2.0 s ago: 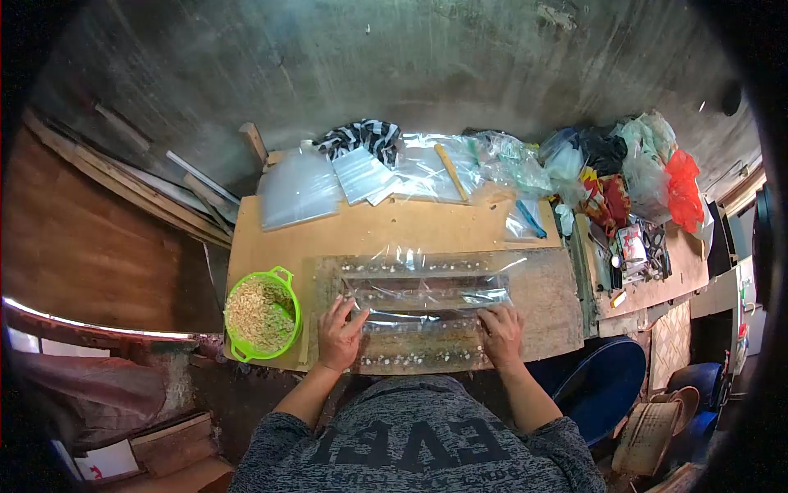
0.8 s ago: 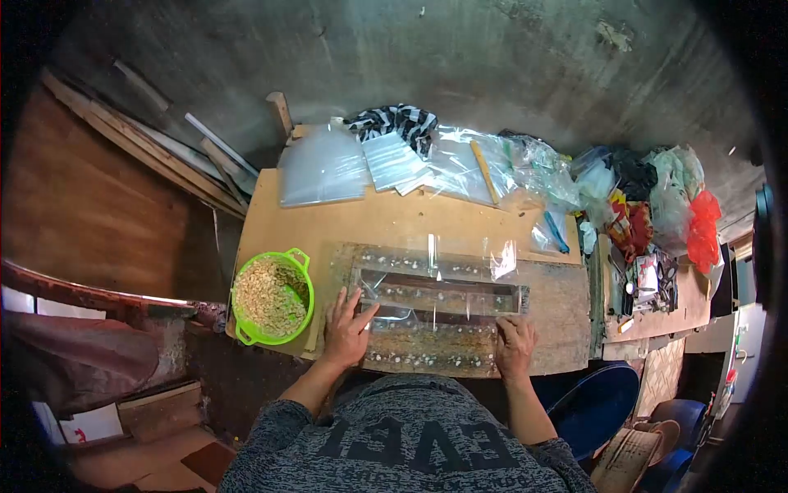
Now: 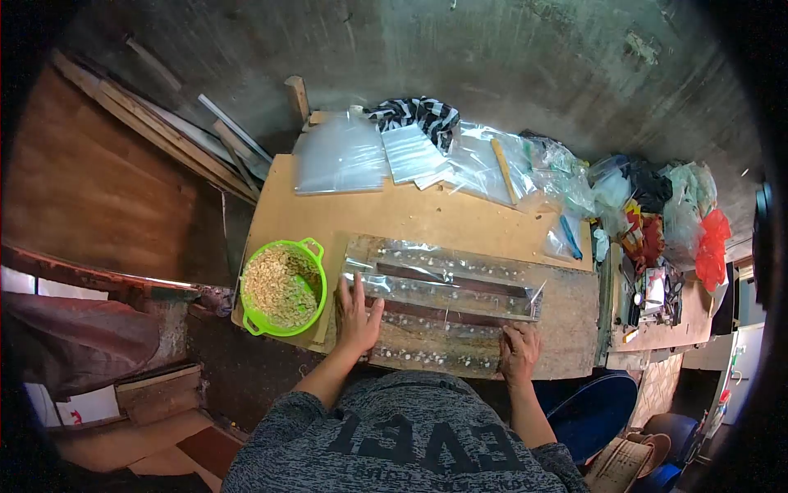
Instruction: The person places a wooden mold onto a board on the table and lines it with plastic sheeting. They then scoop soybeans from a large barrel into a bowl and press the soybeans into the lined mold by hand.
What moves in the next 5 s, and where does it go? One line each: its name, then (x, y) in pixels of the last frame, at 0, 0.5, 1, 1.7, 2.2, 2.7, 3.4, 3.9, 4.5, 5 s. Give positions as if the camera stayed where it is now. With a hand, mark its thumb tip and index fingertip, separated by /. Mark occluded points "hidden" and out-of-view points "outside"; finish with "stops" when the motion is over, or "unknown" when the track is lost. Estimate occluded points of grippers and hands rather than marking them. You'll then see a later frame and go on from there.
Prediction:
left hand: (381, 300)/(355, 271) (399, 328)/(389, 292) (399, 329)/(389, 293) (397, 329)/(388, 295) (395, 338)/(387, 301) (410, 320)/(404, 288) (428, 315)/(420, 288) (401, 307)/(390, 282) (360, 293)/(356, 278) (365, 295)/(359, 278)

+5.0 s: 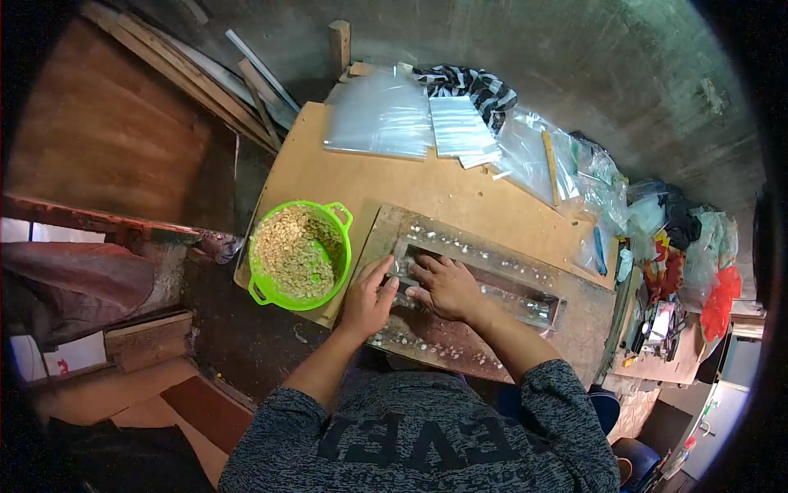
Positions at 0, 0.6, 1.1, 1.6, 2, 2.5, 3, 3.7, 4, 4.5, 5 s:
clear plastic sheet: (465, 286) (469, 287) (477, 293) (488, 298) (487, 296) (492, 299) (499, 296) (503, 296) (502, 297) (503, 296) (494, 294)
left hand: (395, 280)/(389, 258) (397, 281)/(392, 259) (401, 285)/(395, 260) (482, 315)/(487, 293) (486, 310)/(480, 295) (519, 320)/(519, 308) (538, 330)/(540, 312) (534, 332)/(540, 314) (535, 333)/(541, 314) (536, 332)/(549, 313) (530, 330)/(536, 312)
right hand: (409, 292)/(415, 266) (420, 298)/(430, 284) (458, 302)/(465, 288) (497, 315)/(505, 307) (517, 314)/(530, 303) (563, 327)/(580, 312) (565, 325)/(579, 311) (563, 319)/(578, 304) (554, 317)/(578, 297) (553, 326)/(580, 303) (563, 323)/(576, 311)

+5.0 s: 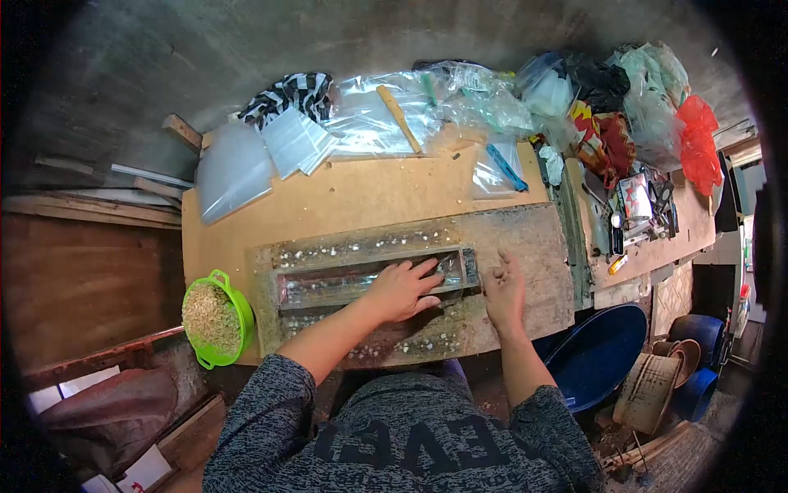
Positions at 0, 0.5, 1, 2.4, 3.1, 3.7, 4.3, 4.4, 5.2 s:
clear plastic sheet: (374, 282) (375, 282) (376, 283) (375, 282) (373, 283) (375, 283) (364, 290) (355, 290) (329, 292)
left hand: (435, 301)/(438, 278) (438, 302)/(444, 273) (439, 302)/(444, 275) (442, 301)/(442, 267) (439, 300)/(444, 271) (439, 301)/(441, 273) (374, 310)/(367, 286) (356, 313)/(347, 287) (270, 301)/(259, 282)
right hand: (485, 272)/(499, 250) (480, 273)/(494, 249) (474, 262)/(484, 234) (477, 268)/(488, 245) (470, 248)/(473, 223) (485, 256)/(489, 241) (442, 290)/(445, 268) (389, 307)/(388, 283) (293, 317)/(293, 294)

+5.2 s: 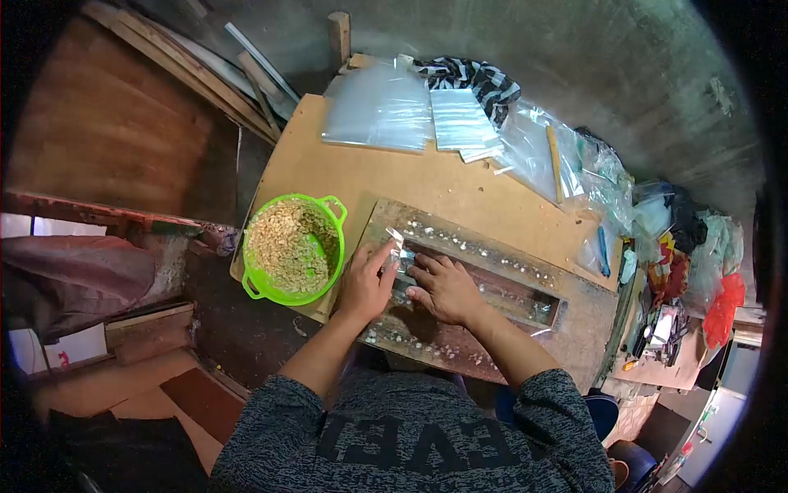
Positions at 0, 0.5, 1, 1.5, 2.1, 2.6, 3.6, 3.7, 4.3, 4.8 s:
clear plastic sheet: (465, 286) (467, 284) (467, 286) (466, 285) (470, 289) (469, 287) (475, 287) (482, 290) (477, 282) (477, 282)
left hand: (395, 264)/(393, 239) (378, 256)/(377, 245) (378, 259)/(378, 247) (375, 267)/(373, 252) (454, 308)/(464, 283) (429, 290)/(428, 248) (433, 292)/(423, 242) (431, 291)/(421, 242) unknown
right hand: (410, 292)/(412, 267) (407, 292)/(409, 268) (403, 289)/(413, 274) (429, 292)/(432, 276) (472, 311)/(488, 280) (493, 312)/(522, 280) (556, 303)/(582, 284) (585, 289)/(604, 276) (557, 196)/(560, 197) (562, 195)/(562, 198)

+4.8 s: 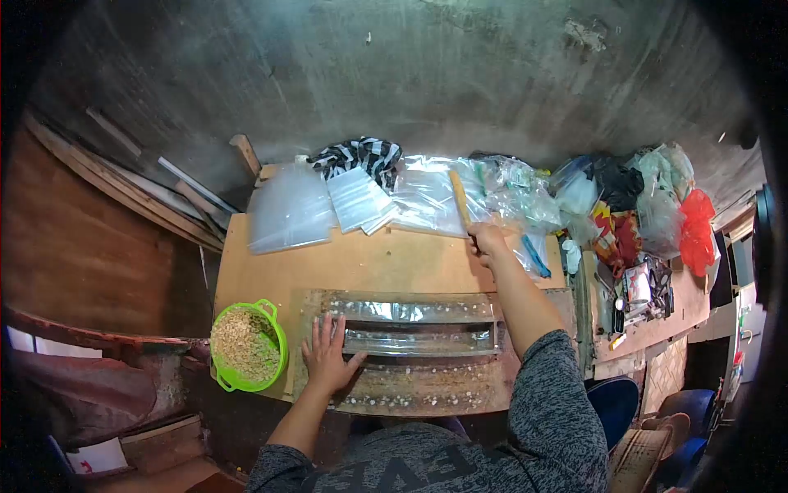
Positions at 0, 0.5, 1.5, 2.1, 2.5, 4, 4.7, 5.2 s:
flat wooden stick: (462, 203) (445, 335) (493, 344) (498, 340) stops
green plastic colander bowl: (249, 346) (249, 346) (249, 346) (249, 346) (248, 346) (339, 399) (345, 392) (377, 396)
right hand: (466, 226)/(467, 229) (462, 376)/(464, 374) (496, 375)/(494, 374) (497, 389)/(500, 383) (463, 391)/(466, 384) (362, 412)/(410, 360) (376, 401)/(413, 365) (408, 412)/(448, 373)

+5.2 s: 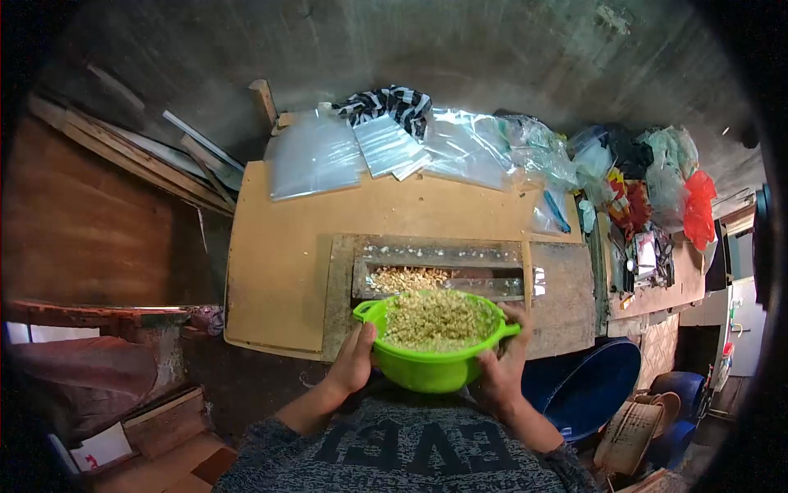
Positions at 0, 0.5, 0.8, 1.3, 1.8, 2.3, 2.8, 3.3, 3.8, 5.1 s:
green plastic colander bowl: (436, 338) (468, 335) (489, 332) (520, 330) (464, 333) (417, 334) (435, 346) (502, 384) (577, 425) (617, 394)
left hand: (365, 318)/(387, 314) (405, 306)/(419, 308) (430, 304)/(444, 308) (461, 307)/(474, 306) (392, 313)/(412, 310) (349, 319)/(371, 310) (377, 339)/(399, 330) (467, 406)/(461, 365) (566, 435)/(563, 410) (592, 384)/(589, 362)
right hand: (474, 350)/(507, 308) (506, 341)/(531, 309) (530, 337)/(551, 306) (557, 341)/(582, 307) (504, 336)/(525, 301) (458, 340)/(480, 299) (484, 378)/(506, 336) (538, 420)/(544, 379) (570, 454)/(567, 441) (602, 402)/(618, 411)

